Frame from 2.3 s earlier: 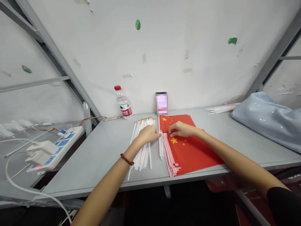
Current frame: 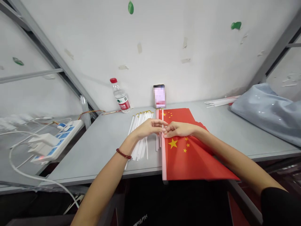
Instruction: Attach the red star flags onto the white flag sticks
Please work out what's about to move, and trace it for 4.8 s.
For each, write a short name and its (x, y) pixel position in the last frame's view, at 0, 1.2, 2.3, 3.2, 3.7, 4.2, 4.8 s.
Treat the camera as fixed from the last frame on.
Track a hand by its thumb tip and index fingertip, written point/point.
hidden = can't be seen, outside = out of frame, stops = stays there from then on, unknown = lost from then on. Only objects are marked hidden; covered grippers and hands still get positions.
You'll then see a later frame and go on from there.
red star flag: (194, 157) (196, 145) (189, 136) (190, 144) stops
red star flag: (178, 116) (178, 116) (178, 116) (173, 117) (184, 120) (195, 115) (187, 116)
white flag stick with gold tip: (163, 135) (139, 132) hidden hidden hidden hidden hidden
white flag stick with gold tip: hidden hidden hidden (153, 125) (170, 113) (177, 112) (172, 113)
left hand: (165, 129)/(168, 125) (148, 124)/(148, 125) (157, 131)/(152, 134) (154, 125)/(150, 129) (162, 122)/(161, 121) (160, 125)/(163, 120) (157, 124)/(162, 120)
right hand: (164, 136)/(173, 137) (176, 131)/(176, 134) (175, 121)/(174, 124) (168, 121)/(170, 121) (186, 100)/(185, 102) (198, 90)/(203, 98) (192, 101)/(196, 105)

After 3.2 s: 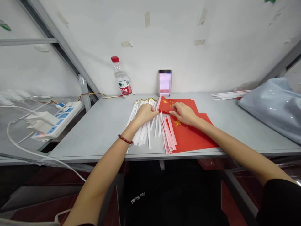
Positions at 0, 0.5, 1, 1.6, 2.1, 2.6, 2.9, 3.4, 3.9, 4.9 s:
red star flag: (178, 105) (190, 109) (203, 105) (193, 106) (192, 139) (200, 137) (201, 135) (196, 125) (192, 135) (192, 135)
white flag stick with gold tip: (155, 113) (175, 101) (182, 101) (177, 101) (166, 121) (133, 108) hidden hidden hidden hidden
left hand: (156, 113)/(152, 116) (166, 110)/(165, 108) (164, 113)/(167, 108) (161, 110)/(166, 107) (172, 117)/(174, 115) (136, 101)/(140, 103) (142, 113)/(145, 113) (152, 113)/(150, 116) unknown
right hand: (171, 111)/(173, 111) (194, 88)/(191, 91) (209, 79)/(212, 88) (200, 91)/(204, 95) (167, 120)/(173, 126) (176, 126)/(181, 127) (178, 122)/(181, 124) (177, 115)/(181, 116) (169, 120)/(171, 120) (174, 125)/(177, 121)

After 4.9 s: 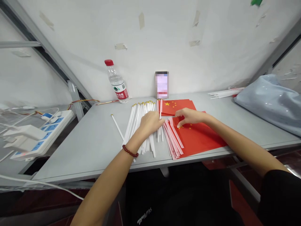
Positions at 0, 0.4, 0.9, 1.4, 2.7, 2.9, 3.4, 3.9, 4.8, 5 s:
red star flag: (178, 106) (177, 105) (178, 101) (189, 104) (203, 129) (210, 132) (214, 143) (209, 134) (199, 136) (199, 136)
white flag stick with gold tip: (160, 119) (159, 117) (169, 100) (182, 102) (178, 115) (180, 123) (176, 122) (146, 117) hidden hidden
left hand: (161, 121)/(157, 123) (159, 117)/(155, 121) (165, 111)/(161, 115) (171, 115)/(168, 117) (171, 126)/(178, 112) (173, 122)/(180, 115) (170, 111)/(175, 104) (149, 108)/(151, 107) (159, 121)/(156, 124) (159, 122)/(156, 125)
right hand: (177, 127)/(180, 123) (176, 124)/(180, 121) (178, 102)/(180, 97) (197, 89)/(194, 91) (181, 112)/(184, 116) (182, 117)/(188, 121) (181, 126)/(185, 127) (184, 119)/(184, 121) (175, 121)/(174, 121) (175, 121)/(174, 121)

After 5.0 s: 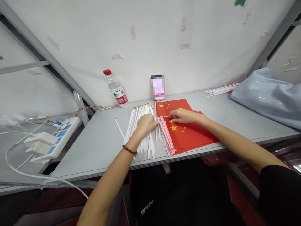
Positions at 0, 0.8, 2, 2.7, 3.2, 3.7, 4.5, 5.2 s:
red star flag: (172, 106) (180, 107) (200, 137) (200, 129) (193, 133) stops
red star flag: hidden (172, 107) (172, 107) (172, 107) (172, 107) (172, 107) (182, 104) (200, 96)
white flag stick with gold tip: hidden (170, 105) (171, 131) (151, 126) hidden hidden hidden hidden
white flag stick with gold tip: hidden hidden hidden hidden (158, 120) (157, 120) (168, 109) (179, 97)
left hand: (156, 123)/(153, 126) (164, 115)/(162, 114) (163, 130)/(172, 121) (150, 116)/(152, 116) (158, 121)/(158, 122) (160, 122)/(154, 126) (162, 117)/(161, 118) (160, 113)/(161, 110)
right hand: (171, 121)/(171, 121) (181, 92)/(184, 86) (169, 127)/(178, 127) (175, 115)/(181, 118) (171, 120)/(173, 122) (170, 116)/(172, 117) (184, 90)/(185, 87) (201, 79)/(204, 85)

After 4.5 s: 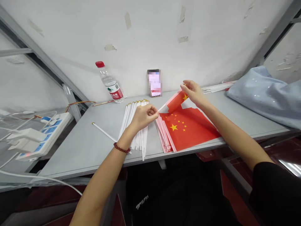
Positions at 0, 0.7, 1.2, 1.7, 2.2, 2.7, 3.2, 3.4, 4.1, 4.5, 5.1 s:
red star flag: (179, 100) (197, 92) (193, 129) (210, 132) (190, 126) (183, 123) (189, 131) stops
white flag stick with gold tip: (111, 137) (111, 137) (111, 137) (111, 137) (111, 137) (111, 137) (111, 137) (111, 137) (111, 137) (113, 138) (133, 96)
white flag stick with gold tip: (165, 105) (176, 93) (167, 114) (147, 110) (154, 126) stops
left hand: (158, 114)/(157, 114) (155, 109)/(157, 106) (164, 125)/(171, 110) (147, 102)/(147, 103) (158, 113)/(158, 116) (159, 118)/(151, 124) (163, 118)/(161, 118) (177, 134)/(176, 124) (166, 136)/(163, 130) (115, 134)/(105, 145) (138, 99)/(139, 102)
right hand: (181, 86)/(182, 83) (199, 75)/(201, 82) (166, 111)/(170, 114) (177, 129)/(180, 129) (167, 107)/(174, 112) (184, 111)/(188, 112) (173, 112)/(172, 110) (168, 116)/(164, 112) (169, 120)/(167, 116) (167, 120)/(166, 118) (167, 127)/(166, 117)

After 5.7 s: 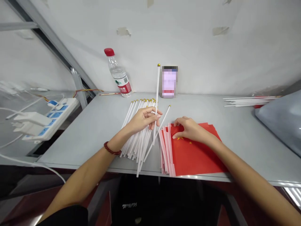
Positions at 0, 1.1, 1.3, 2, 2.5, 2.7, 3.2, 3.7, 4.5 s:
red star flag: (197, 151) (193, 153) (194, 153) (194, 154) (194, 153) (195, 153) (195, 154) (191, 157) (194, 164)
white flag stick with gold tip: (157, 105) (134, 99) (138, 99) (149, 105) (150, 104) (150, 105) (152, 103) (159, 119) (154, 131)
left hand: (161, 115)/(161, 115) (148, 105)/(148, 110) (150, 106)/(150, 112) (157, 111)/(157, 116) (159, 113)/(157, 117) (161, 114)/(158, 118) (162, 115)/(157, 119) (167, 129)/(160, 137) (150, 110)/(140, 93)
right hand: (172, 137)/(175, 129) (171, 127)/(169, 128) (163, 137)/(163, 136) (162, 143)/(162, 144) (162, 144)/(162, 144) (162, 143)/(163, 145) (162, 141)/(163, 145) (163, 139)/(167, 144) (164, 150)/(169, 154)

